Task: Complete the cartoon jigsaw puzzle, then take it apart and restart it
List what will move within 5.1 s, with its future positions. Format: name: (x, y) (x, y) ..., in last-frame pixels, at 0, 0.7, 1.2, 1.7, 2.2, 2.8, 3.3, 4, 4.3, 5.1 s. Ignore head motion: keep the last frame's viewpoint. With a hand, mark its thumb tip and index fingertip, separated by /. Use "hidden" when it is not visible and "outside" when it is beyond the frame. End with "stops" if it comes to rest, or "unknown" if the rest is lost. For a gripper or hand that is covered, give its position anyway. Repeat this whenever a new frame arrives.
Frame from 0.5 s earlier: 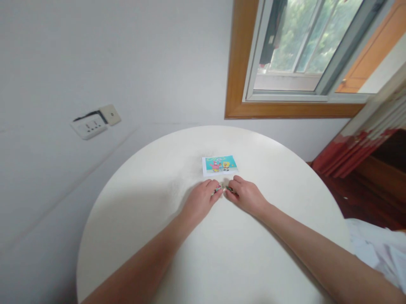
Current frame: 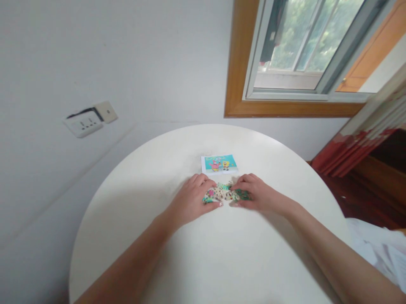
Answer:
left hand: (219, 203)/(215, 190) (211, 200)/(220, 192) (212, 190)/(217, 183) (216, 192)/(224, 186) (204, 193)/(208, 192) (210, 206)/(214, 205) (192, 198)/(196, 195) (205, 209)/(207, 197) (209, 189)/(213, 180) (230, 213)/(225, 183)
right hand: (236, 204)/(231, 190) (241, 197)/(231, 194) (238, 187)/(232, 185) (234, 185)/(229, 184) (238, 189)/(229, 188) (246, 205)/(238, 202) (253, 203)/(244, 195) (242, 210)/(235, 204) (240, 188)/(232, 181) (249, 221)/(239, 193)

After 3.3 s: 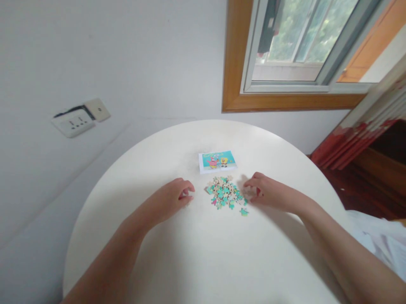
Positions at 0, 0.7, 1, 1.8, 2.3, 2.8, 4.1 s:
pile of jigsaw pieces: (225, 193) (222, 194) (221, 193) (223, 196) (225, 197) (230, 198) (163, 180)
left hand: (189, 198)/(193, 194) (203, 208)/(205, 195) (206, 188)/(210, 178) (228, 211)/(223, 180) (229, 213)/(225, 180) (240, 212)/(237, 184) (171, 175)/(173, 176)
right hand: (253, 200)/(244, 193) (242, 208)/(234, 202) (238, 185)/(230, 178) (248, 219)/(238, 190) (250, 211)/(248, 210) (246, 199)/(246, 201) (247, 183)/(246, 189)

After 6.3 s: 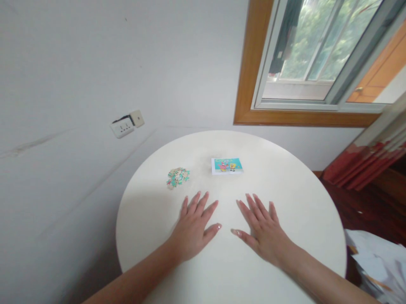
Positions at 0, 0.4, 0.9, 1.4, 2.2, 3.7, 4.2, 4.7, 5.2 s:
pile of jigsaw pieces: (178, 177) (178, 177) (181, 176) (208, 190) (220, 190) (228, 199) (228, 198) (224, 196) (221, 198)
yellow-green jigsaw piece: hidden hidden hidden hidden hidden (234, 187) (248, 175) stops
left hand: (217, 227)/(218, 204) (195, 202)/(197, 187) (187, 181)/(180, 166) (211, 194)/(213, 184) (218, 200)/(222, 184) (227, 198)/(234, 187) (224, 192)/(231, 183) (216, 183)/(223, 177) (217, 192)/(218, 191)
right hand: (239, 233)/(239, 203) (252, 218)/(249, 200) (247, 185)/(252, 193) (246, 184)/(245, 192) (239, 197)/(233, 191) (237, 189)/(235, 189) (251, 177)/(251, 180) (261, 176)/(253, 175) (230, 193)/(224, 190)

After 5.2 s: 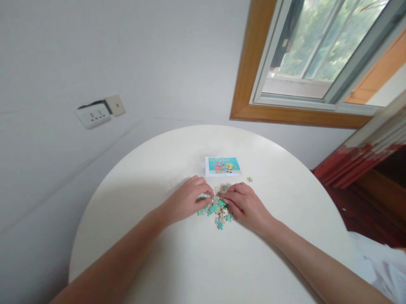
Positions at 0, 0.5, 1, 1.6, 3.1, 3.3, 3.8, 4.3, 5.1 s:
teal jigsaw piece: hidden hidden (227, 191) (256, 178) (251, 183) (232, 192) (226, 194) (253, 179) (255, 180)
left hand: (211, 199)/(212, 197) (210, 200)/(209, 200) (214, 212)/(214, 211) (211, 197)/(212, 199) (213, 197)/(217, 197) (226, 202)/(226, 194) (223, 199)/(221, 200) (207, 186)/(210, 185) (207, 187)/(212, 186)
right hand: (228, 201)/(220, 197) (224, 197)/(220, 196) (232, 190)/(230, 190) (258, 175)/(259, 180) (253, 178)/(252, 184) (238, 188)/(237, 194) (234, 193)/(232, 196) (258, 179)/(257, 182) (248, 186)/(242, 184)

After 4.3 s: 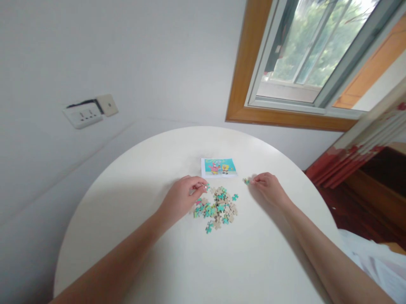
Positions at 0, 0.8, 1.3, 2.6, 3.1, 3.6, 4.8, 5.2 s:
pile of jigsaw pieces: (216, 208) (216, 208) (216, 208) (216, 208) (201, 212) (204, 209) (219, 209) (219, 209)
left hand: (204, 188)/(207, 187) (204, 189)/(209, 188) (200, 188)/(206, 188) (184, 214)/(193, 206) (192, 212)/(197, 206) (189, 212)/(196, 205) (211, 196)/(218, 197) (217, 199)/(225, 199)
right hand: (254, 180)/(253, 184) (244, 188)/(239, 186) (229, 194)/(223, 188) (220, 209)/(213, 203) (207, 221)/(203, 215) (214, 215)/(209, 212) (224, 199)/(218, 202) (224, 202)/(224, 199)

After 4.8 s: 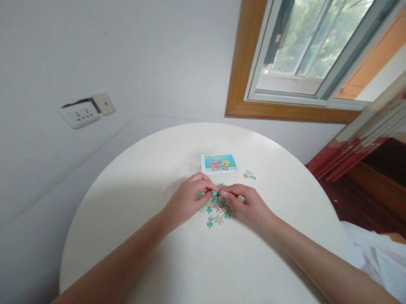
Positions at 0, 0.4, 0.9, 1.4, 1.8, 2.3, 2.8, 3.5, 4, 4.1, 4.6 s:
teal jigsaw piece: (216, 193) (223, 191) (253, 177) (253, 180) stops
pale green jigsaw piece: hidden hidden hidden hidden hidden hidden hidden (204, 204) (246, 176) (250, 178) (246, 180)
left hand: (210, 192)/(217, 193) (216, 196)/(225, 195) (206, 187)/(216, 180) (200, 187)/(207, 187) (195, 210)/(202, 202) (190, 206)/(196, 203) (189, 206)/(196, 201) (198, 213)/(200, 213) (201, 197)/(204, 195) (201, 197)/(204, 195) (201, 193)/(204, 192)
right hand: (224, 195)/(218, 198) (223, 198)/(224, 195) (255, 177)/(253, 178) (255, 178)/(250, 179) (223, 209)/(215, 203) (209, 220)/(202, 213) (206, 212)/(202, 211) (207, 213)/(206, 212) (247, 177)/(247, 181) (251, 178)/(250, 181) (251, 180)/(249, 180)

